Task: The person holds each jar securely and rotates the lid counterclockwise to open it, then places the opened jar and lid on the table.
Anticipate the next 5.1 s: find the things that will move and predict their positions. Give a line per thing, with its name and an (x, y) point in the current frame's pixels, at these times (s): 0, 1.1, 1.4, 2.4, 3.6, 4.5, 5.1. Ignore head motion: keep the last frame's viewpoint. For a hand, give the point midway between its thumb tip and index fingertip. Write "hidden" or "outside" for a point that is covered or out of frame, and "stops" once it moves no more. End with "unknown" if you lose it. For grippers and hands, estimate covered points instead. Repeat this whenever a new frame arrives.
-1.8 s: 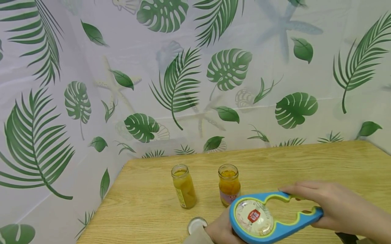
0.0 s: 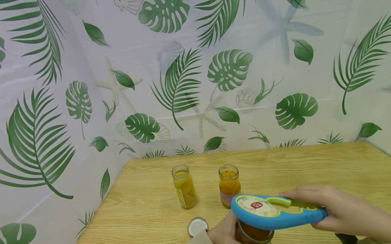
blue and green jar opener: (279, 212) (291, 183) (302, 178) (311, 173) (316, 171) (323, 168) (324, 168)
glass jar of dark red fruit: hidden (258, 218) (264, 215) (274, 215) (279, 196) (284, 186) (283, 183)
right hand: (291, 200) (305, 187) (314, 179) (324, 177) (329, 175) (334, 172) (335, 173)

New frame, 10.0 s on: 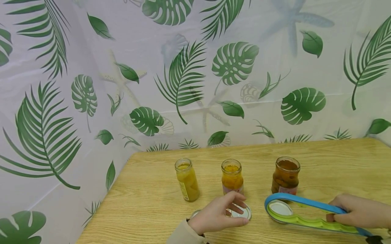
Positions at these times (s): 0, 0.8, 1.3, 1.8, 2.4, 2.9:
blue and green jar opener: hidden hidden (319, 175) (338, 152) (326, 174) (335, 191)

